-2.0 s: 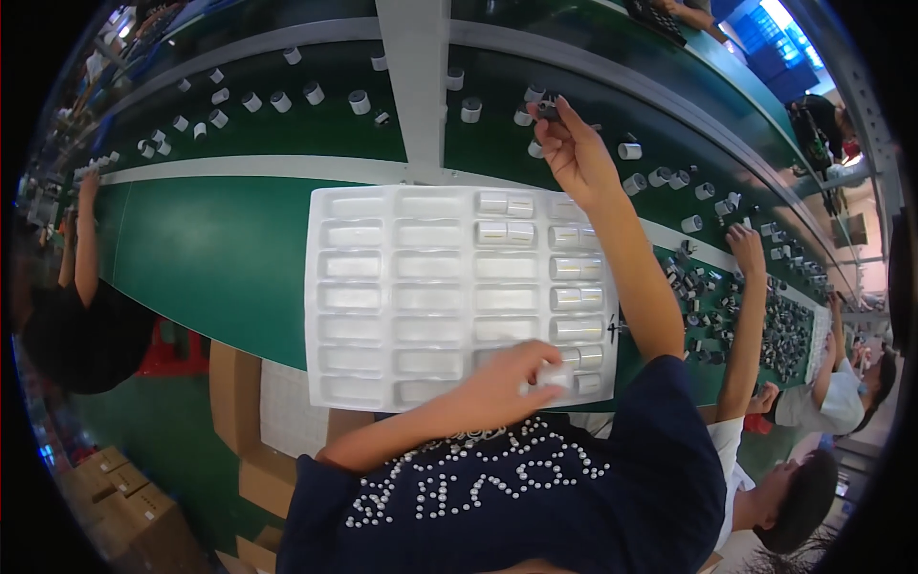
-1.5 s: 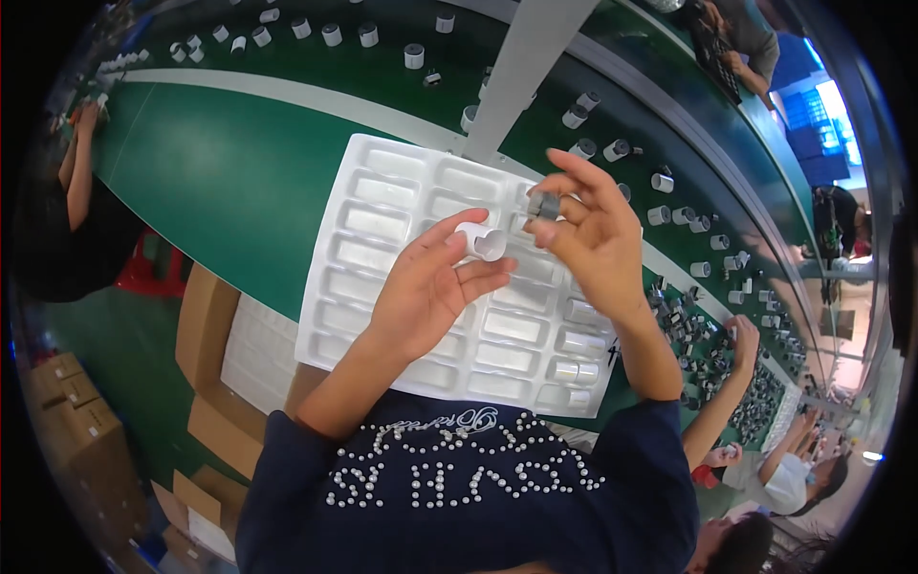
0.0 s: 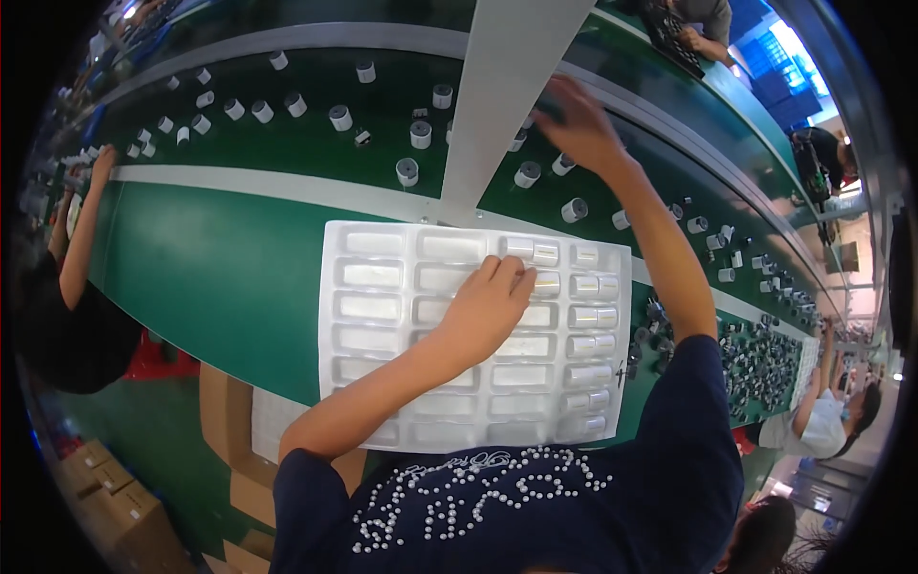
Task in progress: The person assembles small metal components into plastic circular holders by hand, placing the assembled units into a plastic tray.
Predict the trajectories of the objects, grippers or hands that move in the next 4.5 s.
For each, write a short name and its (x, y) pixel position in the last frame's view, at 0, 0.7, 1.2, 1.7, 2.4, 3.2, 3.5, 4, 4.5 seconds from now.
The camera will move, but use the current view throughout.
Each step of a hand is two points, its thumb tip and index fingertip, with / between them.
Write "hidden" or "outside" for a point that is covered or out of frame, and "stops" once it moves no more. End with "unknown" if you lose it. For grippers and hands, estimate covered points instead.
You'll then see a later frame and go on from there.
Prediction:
white plastic holder: (512, 273) (509, 261) (517, 268) (499, 245) (515, 262) hidden hidden hidden hidden
small metal component: hidden hidden (568, 218) (526, 256) (526, 276) hidden hidden hidden hidden
small metal component: (361, 138) (361, 138) (361, 138) (361, 138) (361, 138) (361, 138) (361, 138) (318, 101) (418, 134)
left hand: (519, 303)/(530, 274) (501, 262)/(510, 236) (502, 264)/(511, 244) (484, 251)/(492, 228) (527, 273)/(529, 240) (593, 317)/(605, 272) (564, 299)/(574, 274) (581, 298)/(583, 279) (585, 262)/(591, 239)
right hand: (535, 120)/(533, 87) (462, 90)/(451, 70) (567, 234)/(568, 202) (528, 276)/(536, 242) (533, 289)/(533, 259) (630, 136)/(638, 117) (402, 99)/(386, 74) (328, 112)/(321, 104) (576, 139)/(555, 133)

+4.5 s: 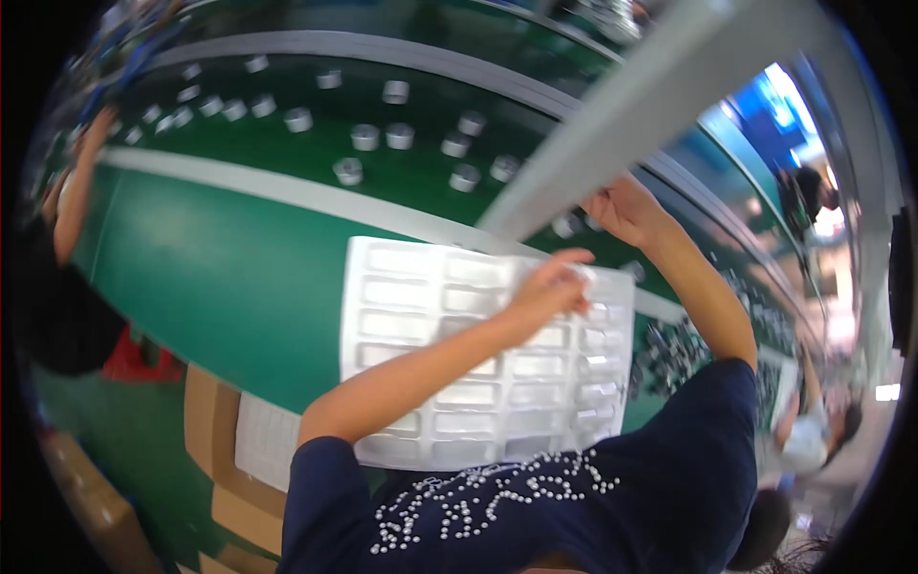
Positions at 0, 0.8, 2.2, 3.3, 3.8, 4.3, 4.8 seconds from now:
white plastic holder: (581, 277) (586, 262) (594, 321) (649, 200) stops
small metal component: (442, 154) (618, 264) (569, 321) hidden hidden hidden hidden
white plastic holder: hidden hidden hidden hidden hidden (564, 309) (592, 316)
small metal component: hidden hidden hidden hidden hidden (623, 237) (593, 317)
left hand: (585, 287)/(589, 266) (571, 258)/(577, 242) (573, 313)/(568, 294) (601, 380)/(616, 344) (587, 355)/(598, 337) (526, 309)/(530, 280) (563, 318)/(563, 289)
right hand: (585, 172)/(565, 165) (622, 274)/(617, 246) (577, 342)/(589, 321) (642, 196)/(647, 186) (482, 149)/(468, 138) (632, 237)/(610, 215) (595, 333)/(601, 290)

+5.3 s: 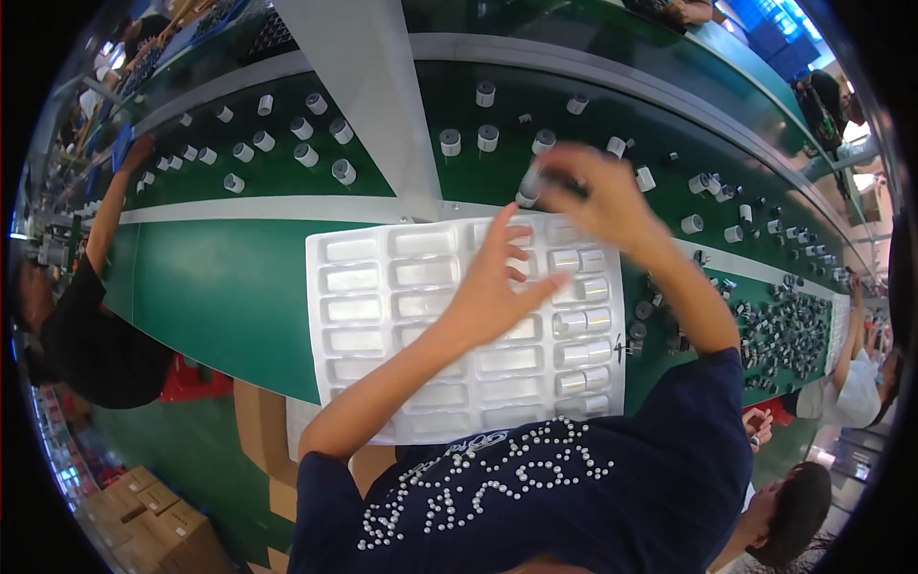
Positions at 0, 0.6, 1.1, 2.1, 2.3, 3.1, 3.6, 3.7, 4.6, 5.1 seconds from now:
white plastic holder: (532, 184) (609, 108) stops
white plastic holder: hidden hidden (558, 271) (516, 264) (521, 254) (528, 261) (663, 125) (661, 124) (637, 112) (637, 112)
small metal component: hidden hidden (477, 90) (573, 237) (569, 255) (539, 275) hidden hidden hidden hidden
white plastic holder: hidden hidden hidden hidden hidden hidden hidden hidden (536, 241) (516, 251)
small metal component: hidden hidden hidden hidden hidden hidden hidden hidden (572, 101) (589, 243)
left hand: (556, 278)/(541, 228) (567, 287)/(575, 260) (564, 304)/(579, 277) (497, 254)/(514, 238) (489, 252)/(506, 228) (545, 275)/(533, 231) (602, 300)/(594, 252) (587, 288)/(586, 252) (547, 249)/(552, 225) (521, 262)/(530, 237)
right hand: (556, 189)/(552, 156) (444, 116)/(426, 98) (478, 103)/(466, 90) (583, 255)/(573, 201) (577, 276)/(577, 222) (547, 293)/(552, 248) (655, 123)/(662, 101) (647, 121)/(652, 100) (586, 107)/(564, 95) (597, 263)/(579, 215)

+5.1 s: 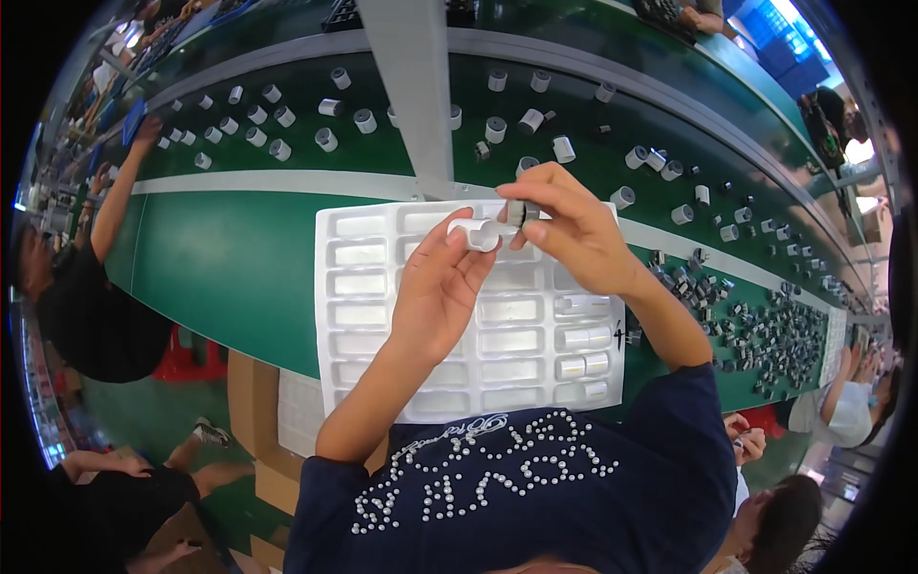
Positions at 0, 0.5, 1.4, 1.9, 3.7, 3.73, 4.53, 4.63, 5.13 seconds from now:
white plastic holder: (475, 234) (491, 237) (641, 114) stops
small metal component: (519, 212) (518, 253) hidden hidden hidden hidden hidden hidden hidden
white plastic holder: hidden hidden hidden (511, 238) (689, 133) (684, 132) (672, 133) stops
white plastic holder: hidden hidden hidden hidden hidden hidden (648, 318) (632, 306) (603, 264)
small metal component: hidden hidden hidden hidden (559, 115) (559, 115) (566, 109) (597, 113) (627, 235)
left hand: (450, 234)/(466, 211) (500, 247)/(504, 225) (566, 271)/(573, 241) (532, 240)/(523, 214) (637, 306)/(638, 265) (634, 312)/(637, 277) (623, 326)/(628, 305) (611, 313)/(616, 289) (562, 254)/(565, 240)
right hand: (529, 234)/(508, 183) (528, 269)/(515, 208) (545, 117)/(545, 90) (495, 141)/(487, 124) (665, 135)/(672, 118) (673, 135)/(679, 119) (549, 110)/(547, 89) (584, 113)/(573, 107) (618, 233)/(603, 215)

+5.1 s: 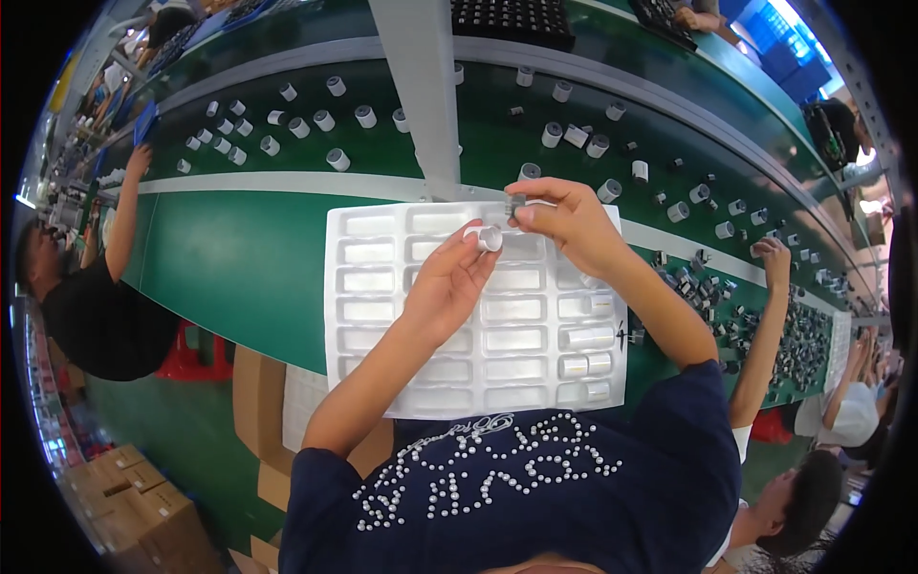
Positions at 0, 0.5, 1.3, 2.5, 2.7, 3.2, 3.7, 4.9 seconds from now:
white plastic holder: (485, 238) (493, 225) (600, 181) (656, 120) stops
white plastic holder: hidden hidden hidden (546, 271) (524, 240) (546, 236) (595, 226) (689, 138)
small metal component: hidden hidden hidden (557, 115) (585, 189) (583, 241) hidden hidden
left hand: (469, 236)/(480, 224) (488, 230)/(490, 208) (598, 244)/(586, 222) (550, 269)/(558, 255) (524, 240)/(528, 223) (555, 243)/(553, 222) (621, 231)/(612, 219) (617, 296)/(623, 285)
right hand: (522, 210)/(510, 193) (527, 244)/(523, 203) (602, 188)/(597, 160) (571, 117)/(550, 106) (591, 196)/(572, 169) (589, 261)/(586, 232) (611, 245)/(614, 206) (620, 120)/(607, 105)

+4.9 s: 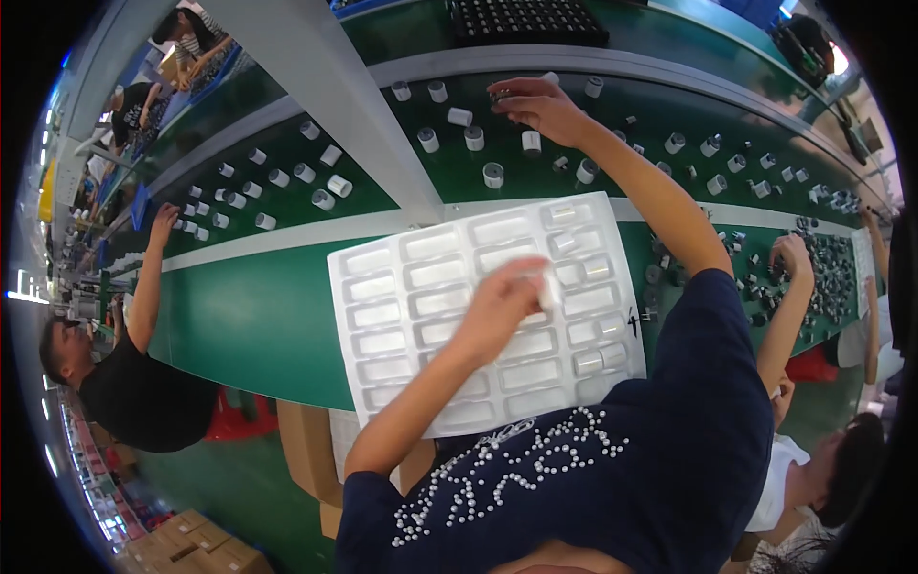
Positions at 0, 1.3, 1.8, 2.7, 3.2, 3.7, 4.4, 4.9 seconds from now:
white plastic holder: (545, 288) (523, 231) (547, 227) (629, 97) (648, 97) stops
small metal component: (499, 98) (534, 235) (565, 229) hidden hidden hidden hidden hidden
white plastic holder: hidden hidden hidden hidden hidden (565, 224) (578, 222) (605, 233)
small metal component: hidden (520, 123) (520, 123) (520, 123) (520, 123) (584, 108) (608, 220) (611, 231)
left hand: (536, 282)/(547, 267) (544, 236)/(530, 210) (537, 228)/(535, 206) (639, 229)/(619, 192) (635, 268)/(639, 250) (566, 224)/(561, 206) (580, 221)/(573, 194) (618, 228)/(616, 209)
right hand: (506, 99)/(491, 90) (548, 255)/(537, 200) (571, 240)/(572, 195) (625, 96)/(626, 78) (530, 121)/(512, 101) (595, 110)/(575, 95) (611, 236)/(601, 186) (622, 245)/(615, 209)

